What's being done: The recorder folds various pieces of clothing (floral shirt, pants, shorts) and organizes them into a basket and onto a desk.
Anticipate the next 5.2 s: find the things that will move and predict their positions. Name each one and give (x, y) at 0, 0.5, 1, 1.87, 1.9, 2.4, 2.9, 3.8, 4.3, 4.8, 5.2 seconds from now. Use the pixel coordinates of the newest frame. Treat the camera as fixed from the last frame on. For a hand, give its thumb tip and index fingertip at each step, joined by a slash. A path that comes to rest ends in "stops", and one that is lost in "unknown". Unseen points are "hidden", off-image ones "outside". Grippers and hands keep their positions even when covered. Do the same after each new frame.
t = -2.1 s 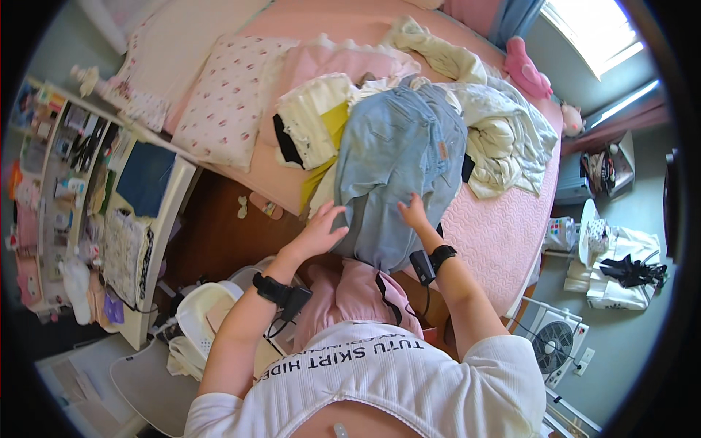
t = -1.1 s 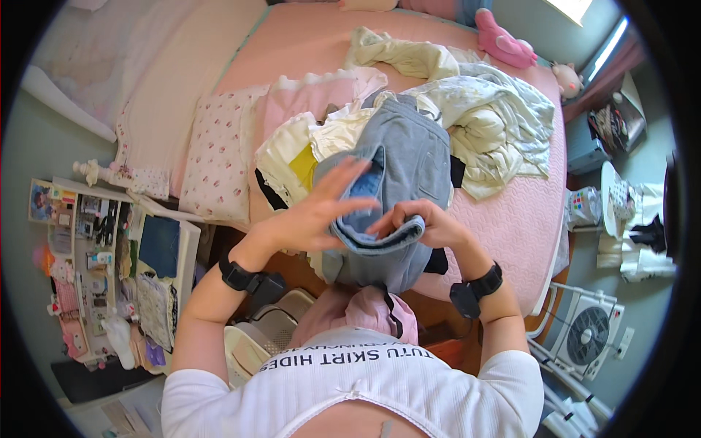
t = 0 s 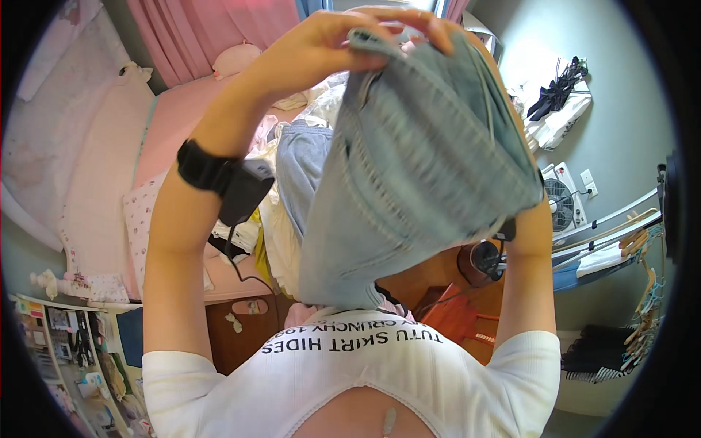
light blue jeans: (405, 164) (379, 120) (398, 95) (285, 224) (288, 223) (314, 226) (299, 240) (311, 215) (297, 190) (295, 192) (292, 173)
left hand: (352, 69)/(365, 60) outside (232, 0)/outside (228, 203)/(224, 196) (236, 204)/(233, 196) (318, 247)/(321, 238) (328, 251)/(327, 244) (339, 227)/(344, 221) (339, 178)/(340, 169) (311, 155)/(309, 157) (276, 138)/(272, 135)
right hand: (420, 50)/(398, 43) (409, 195)/(395, 184) (499, 116)/(492, 112) (348, 229)/(349, 225) (351, 234)/(352, 230) (371, 234)/(372, 221) (359, 235)/(355, 228) (386, 222)/(385, 217) (355, 175)/(353, 166) (323, 158)/(328, 153) (307, 136)/(311, 132)

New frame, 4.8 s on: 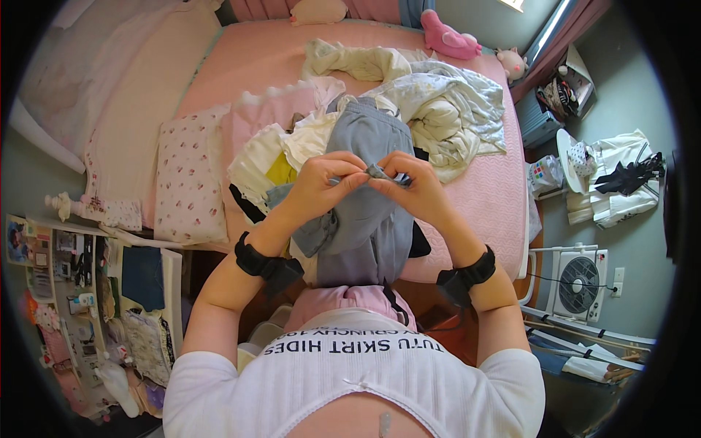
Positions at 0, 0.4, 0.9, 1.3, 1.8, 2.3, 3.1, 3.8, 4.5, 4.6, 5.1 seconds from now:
light blue jeans: (334, 208) (334, 190) (307, 168) (300, 153) (270, 136) (286, 158) (320, 154) (321, 73) (344, 198) (346, 198) (341, 183)
left hand: (365, 179)/(363, 177) (328, 150)/(324, 144) (296, 74)/(306, 62) (279, 9)/outside outside (176, 147)/(227, 120) (241, 86)/(265, 81) (257, 107)/(274, 103) (328, 274)/(331, 274) (331, 277)/(332, 277) (330, 260)/(329, 254)
right hand: (378, 184)/(386, 178) (368, 158)/(375, 151) (393, 80)/(384, 37) (401, 96)/(378, 76) (351, 118)/(340, 114) (391, 56)/(345, 45) (432, 125)/(408, 93) (395, 123)/(390, 112) (379, 261)/(382, 252) (370, 234)/(377, 222) (363, 176)/(365, 171)

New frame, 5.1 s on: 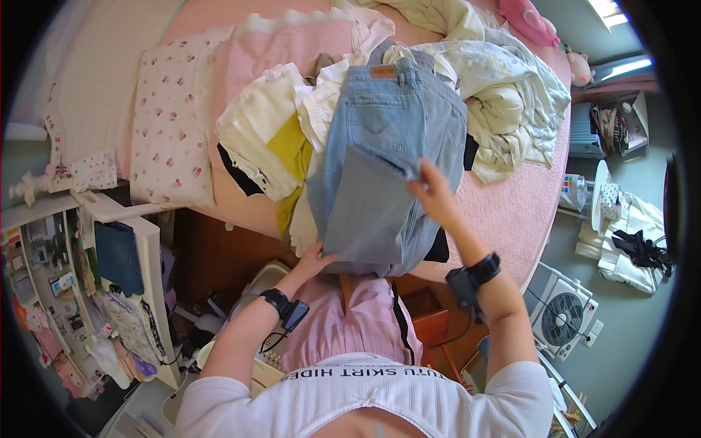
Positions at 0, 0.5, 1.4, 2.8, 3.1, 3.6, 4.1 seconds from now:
light blue jeans: (370, 170) (369, 157) (385, 179) (381, 210) (385, 236) (383, 220) (382, 196)
left hand: (337, 257)/(335, 246) (336, 201)/(329, 191) (315, 235)/(322, 224) (351, 238)/(364, 231) (361, 299)/(367, 298) (367, 233)/(375, 227) (377, 153)/(373, 148)
right hand: (407, 179)/(412, 173) (402, 158)/(416, 137) (419, 250)/(420, 235) (410, 267)/(399, 255) (416, 241)/(405, 231) (412, 260)/(402, 248) (413, 224)/(420, 219)

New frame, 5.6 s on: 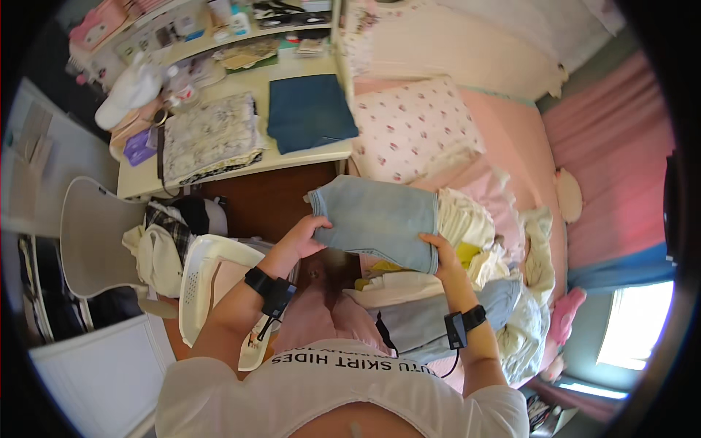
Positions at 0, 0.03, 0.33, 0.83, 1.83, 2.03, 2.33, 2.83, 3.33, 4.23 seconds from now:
light blue jeans: (376, 222) (370, 214) (315, 103) (298, 103) (312, 107) stops
grey sweatpants: (438, 323) (438, 323) (438, 323) (438, 323) (438, 323) (438, 323) (438, 323) (445, 308) (432, 331) (438, 364)
left hand: (328, 224)/(338, 217) (325, 219)/(335, 211) (278, 140)/(278, 123) (278, 150)/(274, 143) (322, 187)/(324, 179) (367, 228)/(372, 223) (392, 275)/(396, 272) (419, 313)/(421, 309) (463, 315)/(451, 316) (512, 401)/(517, 410)
right hand: (420, 238)/(413, 228) (418, 229)/(410, 220) (382, 110)/(376, 104) (345, 118)/(347, 113) (383, 224)/(385, 216) (408, 278)/(412, 271) (425, 322)/(434, 321) (452, 304)/(460, 306) (416, 373)/(422, 369) (476, 381)/(484, 367)

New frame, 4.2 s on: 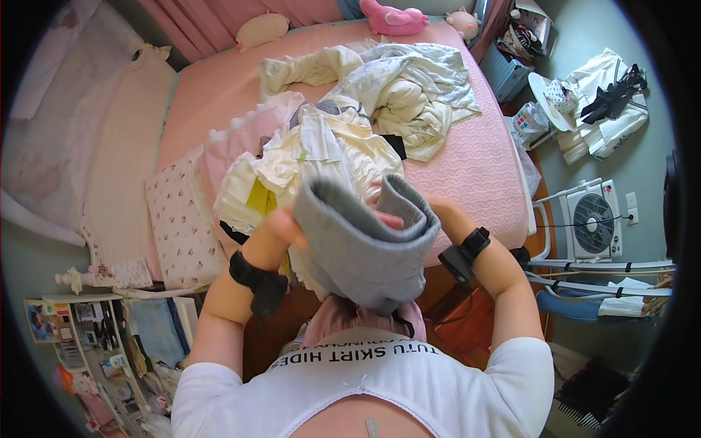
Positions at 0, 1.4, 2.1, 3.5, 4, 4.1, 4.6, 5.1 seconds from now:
grey sweatpants: (365, 243) (358, 207) (344, 267) (365, 127) (332, 215) (305, 229) (288, 259) (261, 255)
left hand: (295, 254)/(361, 204) outside (361, 200)/(353, 161) (191, 45)/(200, 36) (335, 195)/(347, 186) (340, 203)/(340, 191) (305, 240)/(307, 211) (240, 201)/(250, 184)
right hand: (388, 200)/(380, 179) (499, 152)/(494, 140) (354, 183)/(352, 173) (543, 147)/(538, 151) (321, 256)/(332, 246) (313, 266)/(318, 254) (332, 223)/(327, 195) (348, 252)/(335, 247)

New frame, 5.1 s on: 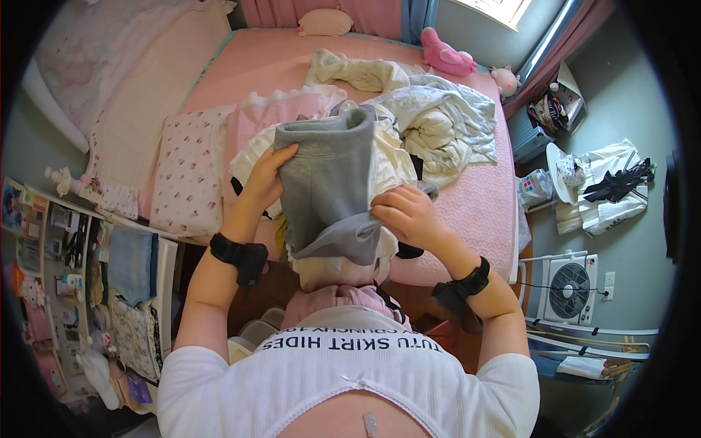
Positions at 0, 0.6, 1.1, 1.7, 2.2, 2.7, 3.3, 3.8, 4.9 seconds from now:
grey sweatpants: (329, 186) (343, 191) (342, 192) (324, 197) (319, 203) (324, 203) (318, 116) (333, 142) (313, 198)
left hand: (297, 147)/(309, 138) (324, 165)/(327, 130) (351, 148)/(360, 128) (333, 155)/(324, 118) (331, 159)/(341, 138) (333, 136)/(345, 123) (286, 41)/(288, 7) (351, 84)/(348, 32) (300, 260)/(304, 250)
right hand: (380, 223)/(374, 213) (390, 179)/(386, 164) (383, 135)/(389, 130) (354, 150)/(363, 134) (344, 167)/(353, 144) (337, 147)/(344, 132) (425, 76)/(426, 38) (414, 61)/(412, 3) (370, 235)/(377, 216)

